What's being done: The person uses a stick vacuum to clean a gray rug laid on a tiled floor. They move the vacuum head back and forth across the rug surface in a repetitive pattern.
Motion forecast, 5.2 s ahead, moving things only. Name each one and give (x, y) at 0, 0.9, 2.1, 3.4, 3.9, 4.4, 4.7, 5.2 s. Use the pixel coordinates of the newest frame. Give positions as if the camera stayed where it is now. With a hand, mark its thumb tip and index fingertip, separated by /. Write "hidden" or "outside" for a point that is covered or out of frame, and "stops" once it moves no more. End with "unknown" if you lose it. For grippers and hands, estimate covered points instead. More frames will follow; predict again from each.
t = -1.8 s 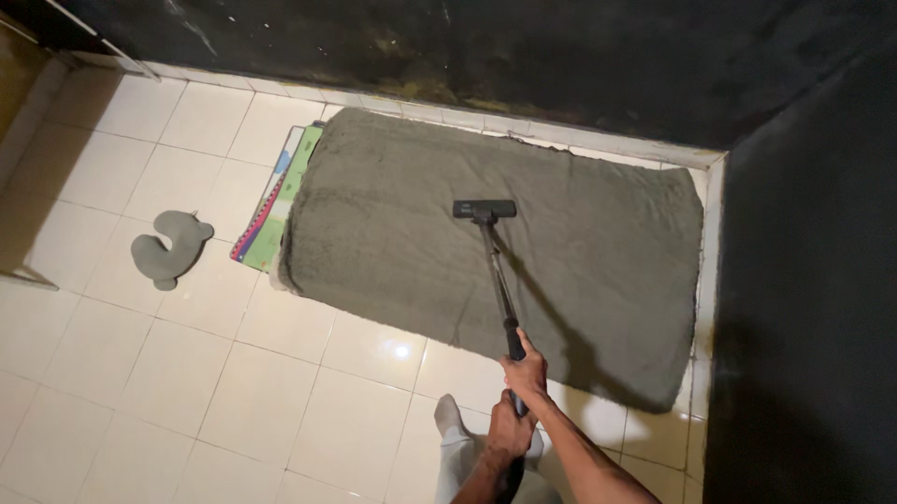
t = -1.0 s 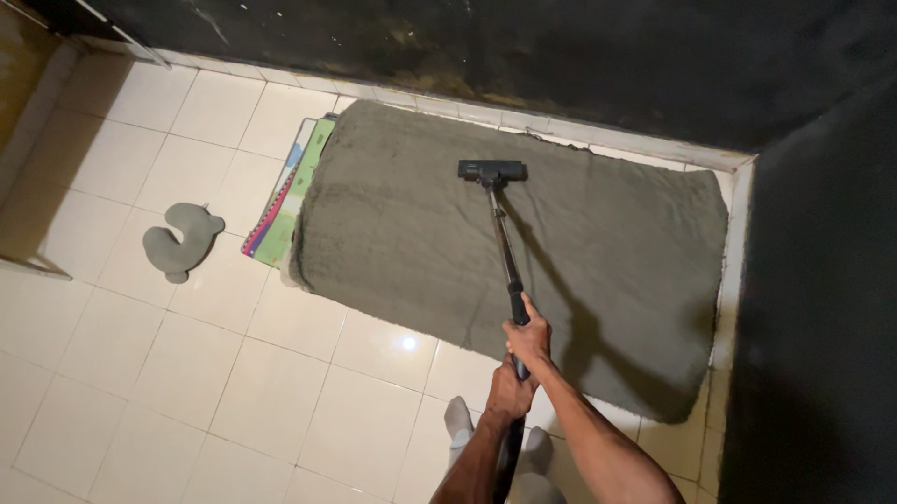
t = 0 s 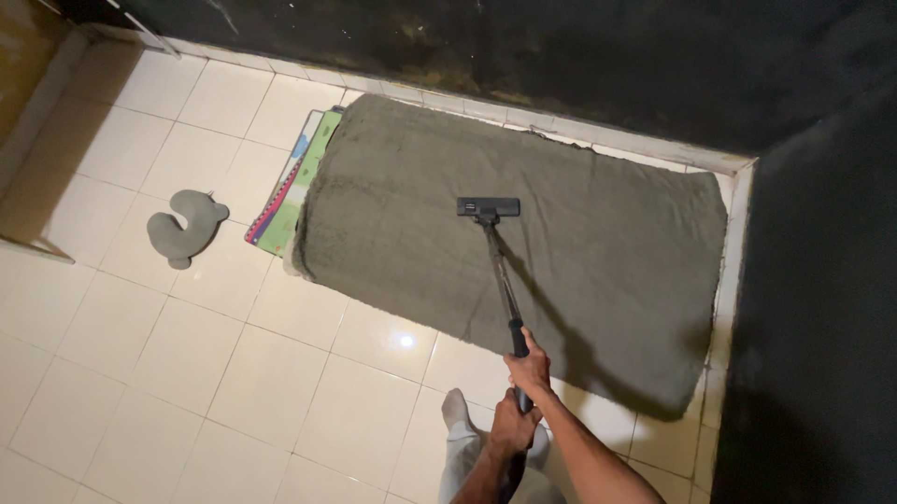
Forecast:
stick vacuum with metal wand and black head: (505, 283) (502, 286) (480, 243) (493, 294) (483, 272) (462, 234) (458, 244) (455, 259)
left hand: (539, 408)/(524, 401) (541, 408)/(520, 396) (518, 350)/(502, 350) (539, 414)/(518, 405) (528, 388)/(509, 381) (510, 348)/(490, 339) (501, 349)/(485, 350) (494, 373)/(478, 370)
right hand: (508, 356)/(523, 326) (508, 357)/(521, 326) (486, 309)/(501, 281) (502, 365)/(515, 333) (493, 342)/(505, 309) (473, 305)/(485, 273) (466, 308)/(479, 278) (462, 328)/(477, 298)

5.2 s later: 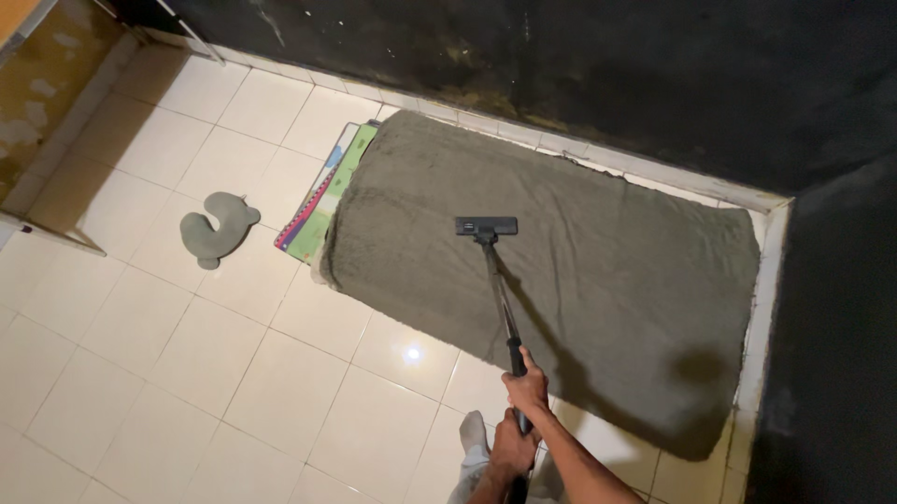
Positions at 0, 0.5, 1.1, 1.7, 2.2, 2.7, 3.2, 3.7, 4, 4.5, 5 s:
stick vacuum with metal wand and black head: (503, 302) (501, 312) (502, 297) (504, 263) (506, 286) (514, 331) (521, 351) (525, 332) (523, 299) (520, 281) (518, 305)
left hand: (539, 426)/(520, 419) (538, 439)/(519, 429) (534, 423)/(515, 409) (538, 376)/(519, 363) (543, 393)/(524, 391) (557, 460)/(535, 452) (568, 484)/(545, 472) (570, 463)/(548, 451) (565, 426)/(546, 417) (561, 392)/(543, 379) (561, 427)/(545, 417)
right hand: (506, 374)/(522, 344) (505, 386)/(520, 353) (502, 371)/(519, 340) (506, 327)/(520, 299) (509, 347)/(523, 319) (517, 407)/(532, 373) (528, 429)/(542, 393) (530, 409)/(540, 374) (527, 375)/(537, 342) (523, 344)/(535, 314) (524, 374)/(538, 344)

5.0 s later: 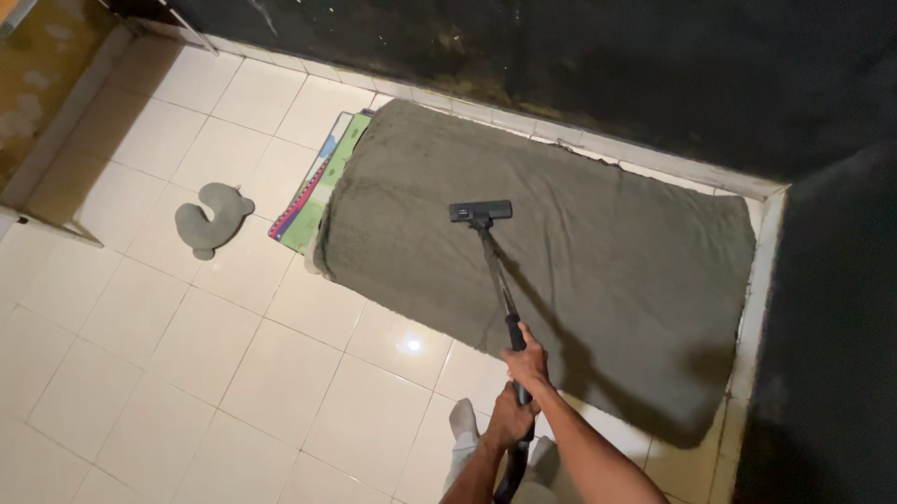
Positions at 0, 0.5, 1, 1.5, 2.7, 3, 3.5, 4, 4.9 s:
stick vacuum with metal wand and black head: (500, 283) (510, 329) (510, 340) (510, 332) (499, 269) (502, 293) (506, 332) (507, 341) (515, 279)
left hand: (540, 401)/(526, 392) (560, 460)/(537, 444) (564, 475)/(540, 453) (556, 461)/(535, 448) (536, 387)/(518, 378) (541, 416)/(522, 406) (549, 462)/(528, 451) (553, 473)/(531, 459) (557, 404)/(534, 391)
right hand: (506, 351)/(521, 321) (518, 406)/(531, 372) (521, 420)/(534, 385) (518, 407)/(529, 372) (501, 338)/(514, 307) (506, 365)/(519, 335) (511, 409)/(525, 375) (515, 421)/(528, 384) (519, 353)/(533, 320)

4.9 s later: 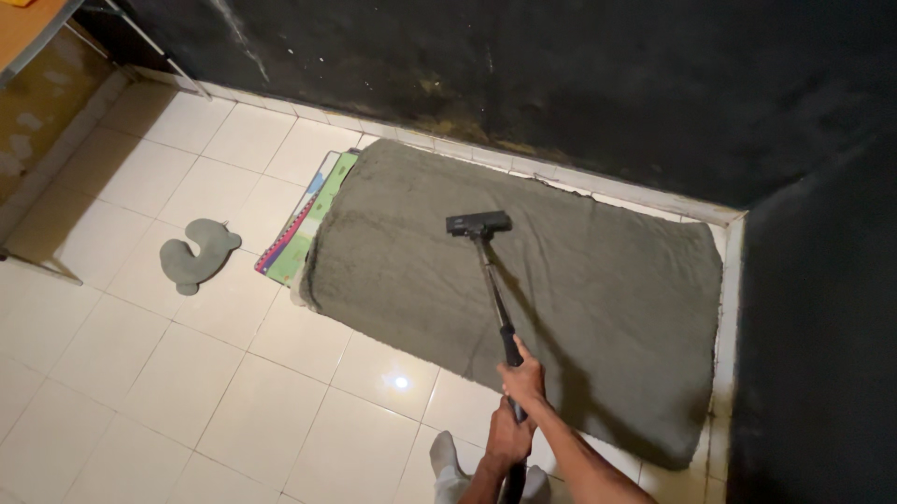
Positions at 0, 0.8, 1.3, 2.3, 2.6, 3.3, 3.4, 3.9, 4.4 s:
stick vacuum with metal wand and black head: (496, 294) (507, 310) (511, 336) (517, 338) (528, 311) (537, 320) (537, 324) (535, 348) (533, 363)
left hand: (539, 412)/(517, 402) (545, 426)/(525, 420) (552, 460)/(533, 447) (553, 473)/(532, 458) (561, 441)/(537, 425) (563, 439)/(547, 422) (562, 446)/(546, 435) (564, 483)/(545, 467) (563, 501)/(548, 478)
right hand: (502, 365)/(514, 333) (510, 380)/(524, 350) (515, 409)/(530, 378) (520, 416)/(532, 384) (527, 387)/(542, 355) (531, 386)/(548, 358) (532, 392)/(549, 363) (531, 423)/(549, 393) (530, 440)/(549, 408)

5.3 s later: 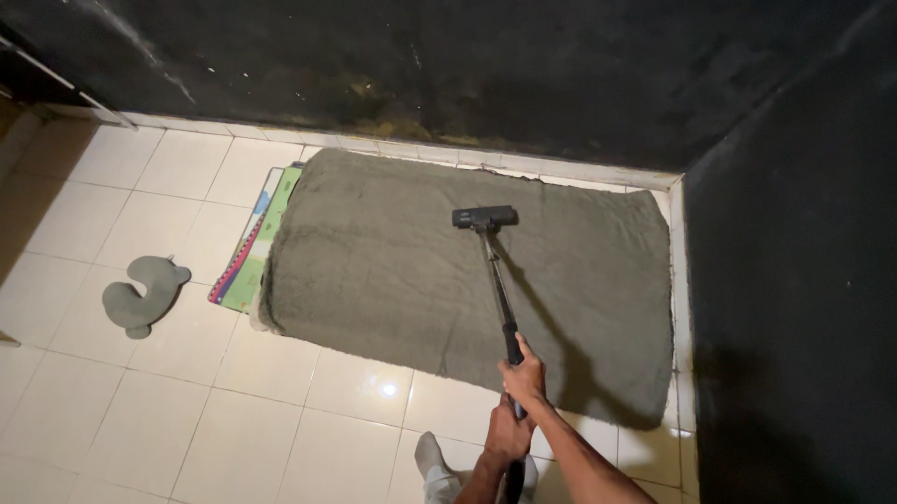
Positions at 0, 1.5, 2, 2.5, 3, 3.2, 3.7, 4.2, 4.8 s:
stick vacuum with metal wand and black head: (499, 290) (501, 317) (503, 328) (511, 310) (523, 273) (520, 279) (520, 295) (522, 322) (523, 345)
left hand: (538, 410)/(518, 397) (541, 437)/(526, 418) (544, 454)/(524, 439) (547, 434)/(526, 422) (551, 392)/(532, 380) (551, 389)/(532, 380) (553, 407)/(537, 400) (556, 446)/(539, 435) (558, 474)/(539, 461)
right hand: (503, 362)/(517, 331) (506, 389)/(520, 358) (509, 399)/(522, 368) (513, 380)/(527, 350) (520, 342)/(535, 313) (517, 344)/(533, 316) (519, 361)/(534, 332) (524, 394)/(538, 361) (522, 415)/(541, 383)

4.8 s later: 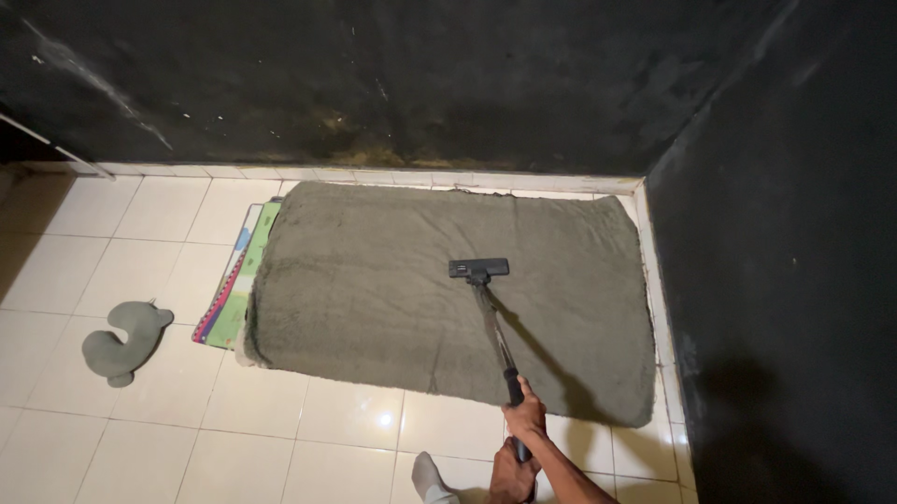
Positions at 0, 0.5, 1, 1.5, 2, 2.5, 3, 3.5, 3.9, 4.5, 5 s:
stick vacuum with metal wand and black head: (499, 337) (504, 314) (512, 291) (510, 309) (514, 334) (518, 338) (520, 313) (524, 285) (523, 307) (523, 342) (524, 351)
left hand: (543, 456)/(525, 447) (539, 433)/(524, 427) (543, 396)/(527, 388) (544, 419)/(526, 417) (554, 455)/(534, 443) (555, 459)/(532, 446) (554, 429)/(534, 421) (554, 388)/(535, 382) (556, 419)/(539, 414) (556, 470)/(541, 461) (554, 482)/(537, 475)
right hand: (504, 405)/(520, 373) (508, 380)/(521, 348) (511, 352)/(525, 324) (511, 375)/(526, 346) (514, 404)/(531, 372) (518, 408)/(534, 377) (521, 379)/(534, 351) (522, 344)/(538, 317) (521, 373)/(537, 344) (520, 415)/(539, 384) (520, 425)/(539, 394)

